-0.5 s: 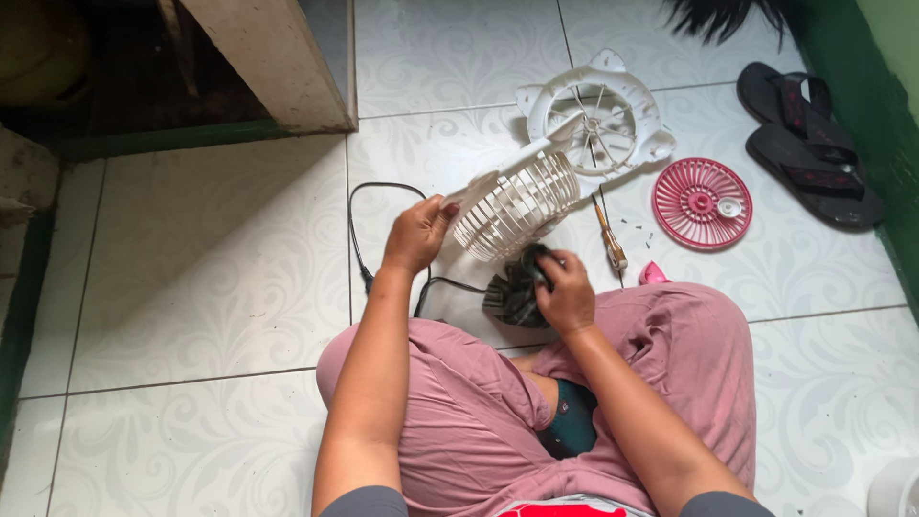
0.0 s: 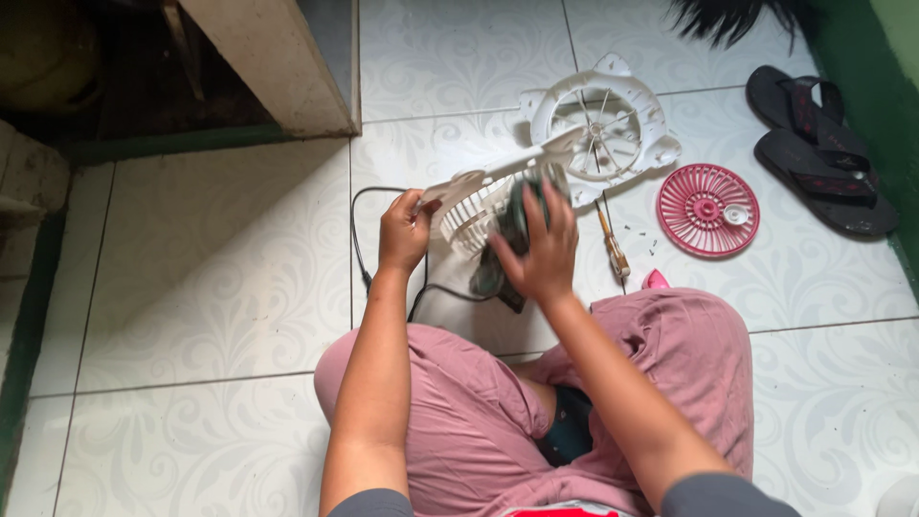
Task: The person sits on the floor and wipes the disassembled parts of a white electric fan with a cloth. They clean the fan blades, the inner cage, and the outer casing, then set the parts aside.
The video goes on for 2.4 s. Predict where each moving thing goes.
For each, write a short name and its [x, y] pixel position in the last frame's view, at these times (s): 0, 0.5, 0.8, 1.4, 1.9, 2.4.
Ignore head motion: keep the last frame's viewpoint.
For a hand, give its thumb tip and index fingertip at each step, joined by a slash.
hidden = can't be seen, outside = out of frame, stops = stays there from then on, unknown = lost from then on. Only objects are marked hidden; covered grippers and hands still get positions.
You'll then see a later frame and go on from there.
dark green plaid cloth: [514, 241] [539, 219] [508, 290] [499, 271] [510, 235] [524, 252]
left hand: [433, 203]/[433, 197] [437, 209]/[425, 200] [438, 208]/[428, 202] [436, 214]/[433, 203] [467, 186]/[443, 159] [451, 179]/[453, 169]
right hand: [500, 241]/[530, 199] [537, 200]/[568, 159] [515, 283]/[533, 253] [484, 289]/[462, 270] [495, 217]/[510, 173] [539, 249]/[544, 222]

